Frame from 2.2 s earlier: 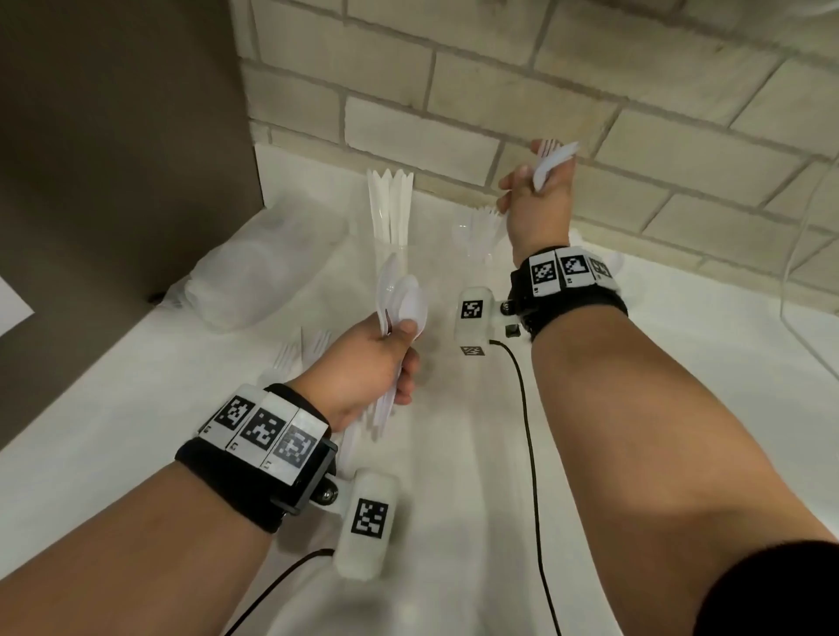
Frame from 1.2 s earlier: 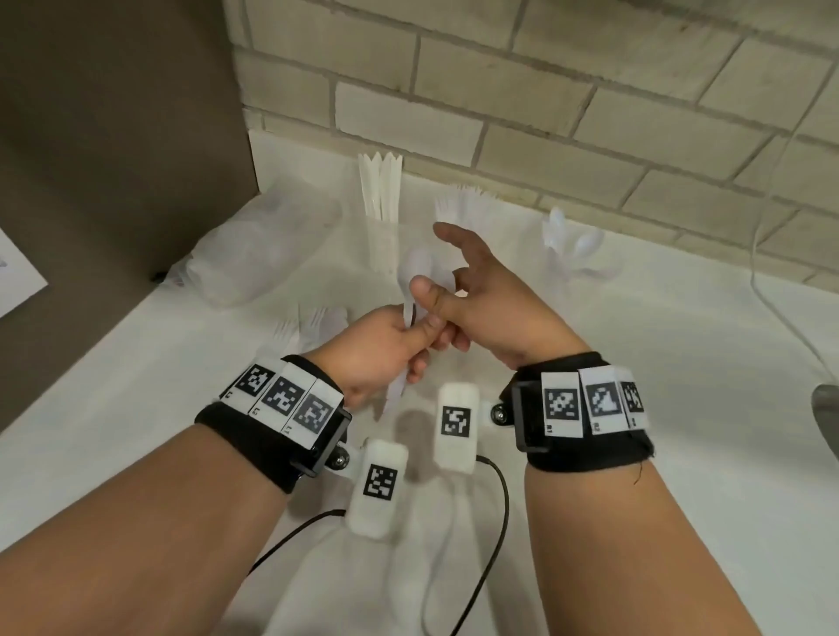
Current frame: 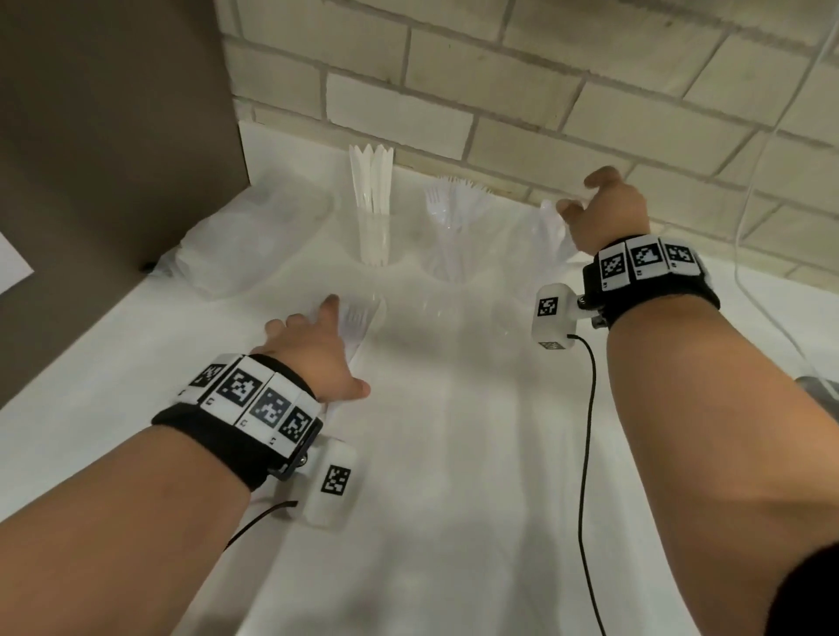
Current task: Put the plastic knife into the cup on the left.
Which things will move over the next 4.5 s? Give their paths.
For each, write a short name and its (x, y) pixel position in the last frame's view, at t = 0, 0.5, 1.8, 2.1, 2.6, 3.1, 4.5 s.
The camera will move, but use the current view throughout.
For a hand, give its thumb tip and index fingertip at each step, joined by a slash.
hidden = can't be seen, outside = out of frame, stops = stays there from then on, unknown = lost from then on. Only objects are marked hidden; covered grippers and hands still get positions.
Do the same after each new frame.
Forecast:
small bunch of white plastic cutlery: (351, 328) (395, 352) (377, 324) (378, 322) (411, 231) (395, 244) (340, 282)
left hand: (370, 391)/(327, 294) (395, 364)/(371, 302) (356, 370)/(382, 368) (358, 359)/(379, 351) (367, 299)/(410, 333) (365, 293)/(397, 282) (381, 275)/(379, 280)
right hand: (567, 199)/(593, 184) (439, 314)/(448, 318) (383, 351)/(396, 337) (387, 357)/(402, 333) (365, 238)/(381, 235) (351, 260)/(360, 250) (340, 223)/(363, 246)

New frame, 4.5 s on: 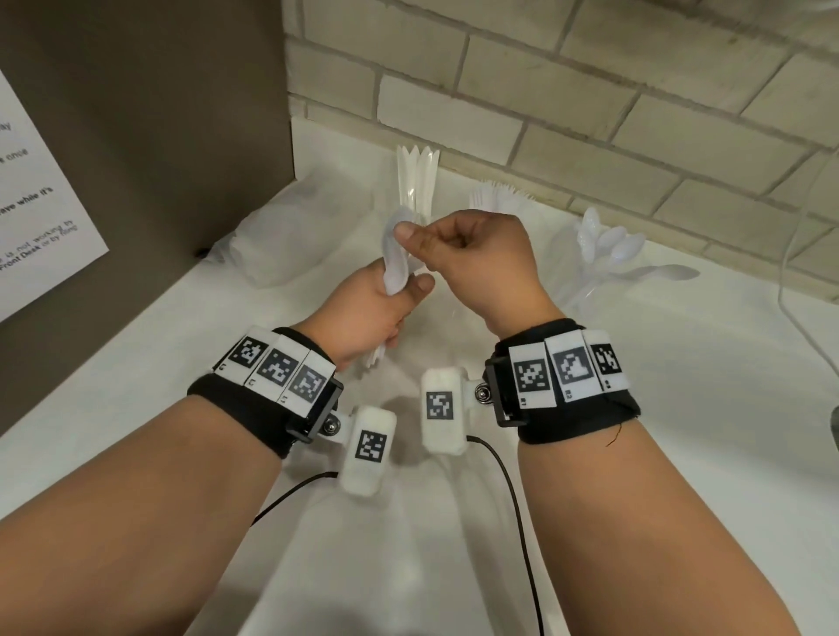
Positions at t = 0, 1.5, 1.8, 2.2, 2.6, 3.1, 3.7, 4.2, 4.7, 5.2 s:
small bunch of white plastic cutlery: (395, 278) (352, 264) (370, 272) (375, 270) (385, 280) (389, 275) (390, 294) (406, 283) (410, 282) (414, 263)
white plastic knife: hidden (447, 149) (443, 189) stops
bunch of white plastic forks: hidden hidden hidden hidden hidden (419, 264) (421, 293) (454, 278) (439, 275) (448, 285)
left hand: (431, 274)/(426, 279) (370, 242)/(375, 269) (398, 249)/(390, 277) (422, 274)/(399, 290) (429, 278)/(427, 274) (415, 255)/(418, 289) (412, 275)/(420, 294) (421, 274)/(438, 287) (422, 279)/(430, 287) (427, 287)/(432, 288)
right hand: (401, 221)/(419, 245) (441, 138)/(463, 137) (467, 161)/(451, 154) (388, 231)/(396, 225) (422, 250)/(402, 248) (424, 234)/(416, 242) (369, 259)/(402, 260) (424, 216)/(423, 232) (423, 219)/(437, 204) (448, 251)/(453, 234)

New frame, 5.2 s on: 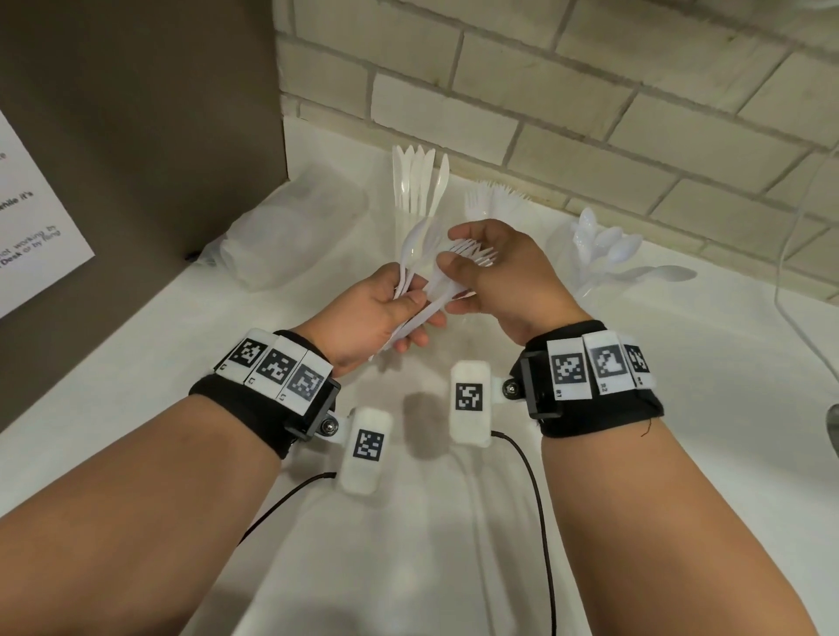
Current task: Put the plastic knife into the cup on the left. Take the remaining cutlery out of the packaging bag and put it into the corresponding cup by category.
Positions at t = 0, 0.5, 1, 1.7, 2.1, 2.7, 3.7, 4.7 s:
small bunch of white plastic cutlery: (409, 266) (380, 244) (394, 253) (413, 273) (528, 222) hidden hidden hidden
bunch of white plastic forks: (443, 288) (512, 230) (490, 217) hidden hidden hidden hidden hidden
translucent zip bag: (285, 231) (285, 231) (285, 231) (285, 231) (298, 223) (337, 263) (413, 392) (409, 364)
left hand: (422, 290)/(428, 291) (390, 258)/(398, 264) (396, 271)/(413, 281) (411, 287)/(415, 309) (335, 240)/(309, 202) (327, 343)/(317, 283) (380, 318)/(379, 296) (358, 198)/(365, 197)
right hand: (443, 254)/(448, 236) (534, 205)/(541, 180) (498, 190)/(512, 185) (415, 249)/(423, 238) (564, 202)/(571, 178) (598, 245)/(609, 240) (448, 475)/(452, 438) (495, 270)/(489, 268)

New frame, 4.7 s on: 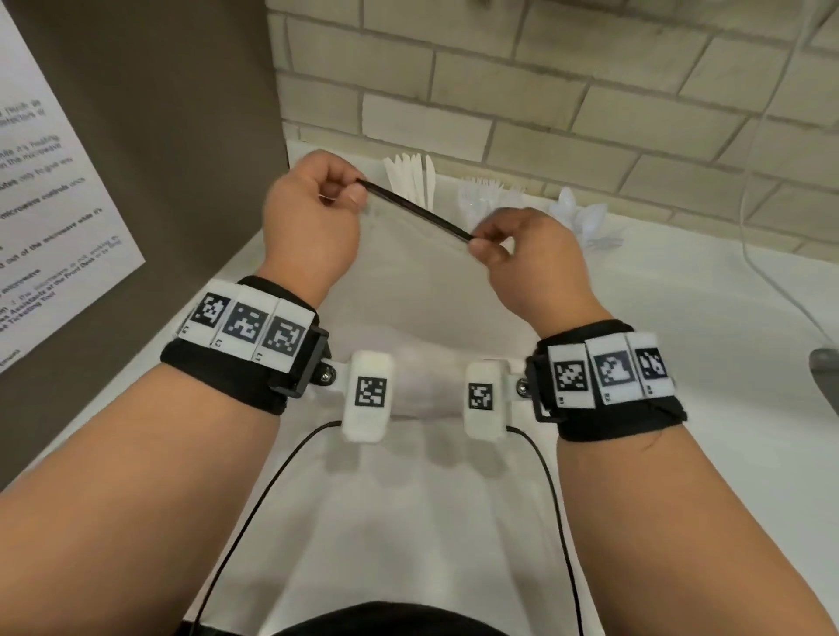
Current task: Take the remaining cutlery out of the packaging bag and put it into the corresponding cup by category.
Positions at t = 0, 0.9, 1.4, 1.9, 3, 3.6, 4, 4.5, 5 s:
translucent zip bag: (413, 315) (411, 290) (431, 293) (420, 312) (392, 318) (411, 342) (424, 329) (419, 343) (423, 334)
left hand: (359, 188)/(366, 183) (433, 199)/(393, 234) (392, 198)/(414, 223) (368, 242)/(408, 249) (361, 266)/(407, 294) (372, 284)/(384, 286) (376, 296)/(373, 279) (387, 293)/(406, 296) (415, 338)/(380, 282)
right hand: (478, 236)/(473, 236) (430, 232)/(444, 248) (483, 247)/(470, 256) (457, 293)/(441, 281) (411, 350)/(424, 327) (449, 363)/(453, 330) (494, 307)/(482, 310) (480, 340)/(445, 315) (460, 311)/(432, 301)

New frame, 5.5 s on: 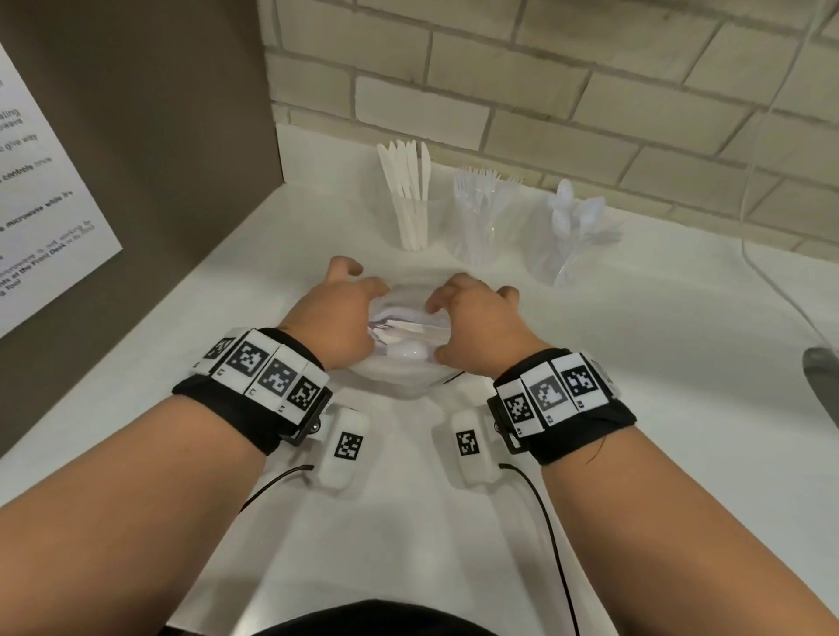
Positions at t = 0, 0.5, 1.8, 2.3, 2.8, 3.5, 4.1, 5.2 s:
translucent zip bag: (406, 341) (404, 341) (400, 354) (399, 370) (403, 358) (395, 328) stops
large bunch of white plastic cutlery: hidden (400, 336) (404, 334) (403, 329) (430, 275) (471, 158) (439, 192) (345, 238)
left hand: (363, 337)/(387, 291) (373, 360)/(379, 284) (384, 366)/(382, 291) (395, 371)/(387, 298) (367, 380)/(376, 308) (381, 233)/(428, 269) (373, 219)/(436, 240) (382, 221)/(394, 246)
right hand: (436, 348)/(427, 305) (410, 355)/(419, 331) (415, 363)/(432, 349) (414, 360)/(423, 337) (416, 304)/(428, 275) (436, 143)/(440, 122) (385, 222)/(396, 219) (415, 222)/(430, 234)

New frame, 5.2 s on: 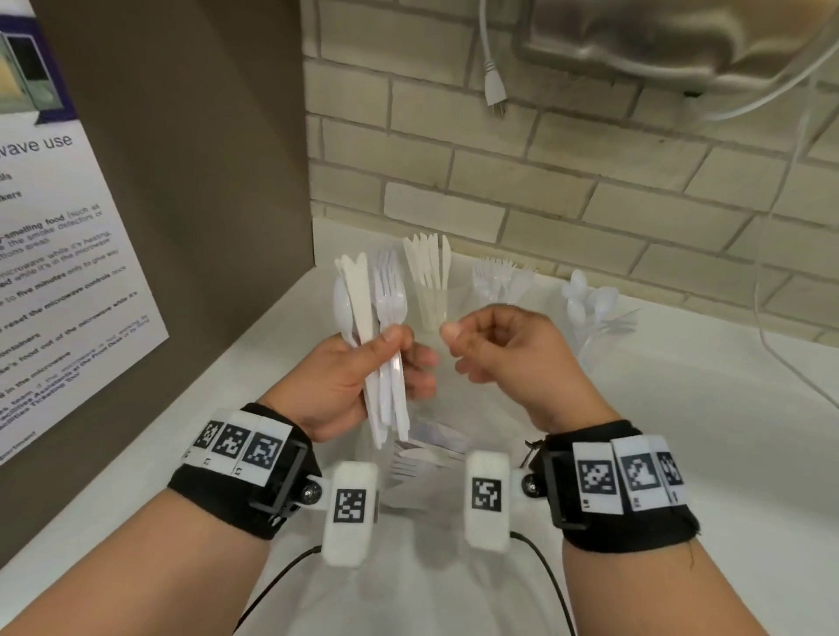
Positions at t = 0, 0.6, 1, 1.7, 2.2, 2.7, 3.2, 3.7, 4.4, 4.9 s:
large bunch of white plastic cutlery: (376, 344) (398, 376) (408, 379) (406, 384) (409, 388) (411, 386) (409, 383) (407, 384) (404, 393) (367, 344)
bunch of white plastic knives: hidden hidden hidden (521, 265) (479, 308) (479, 304) (469, 294) (478, 279) (560, 236) (526, 207)
left hand: (411, 330)/(421, 350) (431, 371)/(442, 380) (432, 382)/(454, 390) (430, 390)/(449, 392) (443, 399)/(460, 394) (443, 393)/(459, 391) (436, 385)/(454, 379) (437, 380)/(455, 379) (437, 399)/(445, 406) (390, 331)/(400, 348)
right hand: (440, 327)/(454, 335) (423, 301)/(439, 320) (473, 274)/(472, 292) (467, 226)/(472, 227) (429, 306)/(434, 301) (444, 299)/(443, 302) (447, 287)/(441, 292) (463, 279)/(451, 274) (552, 210)/(535, 197) (520, 200)/(507, 187)

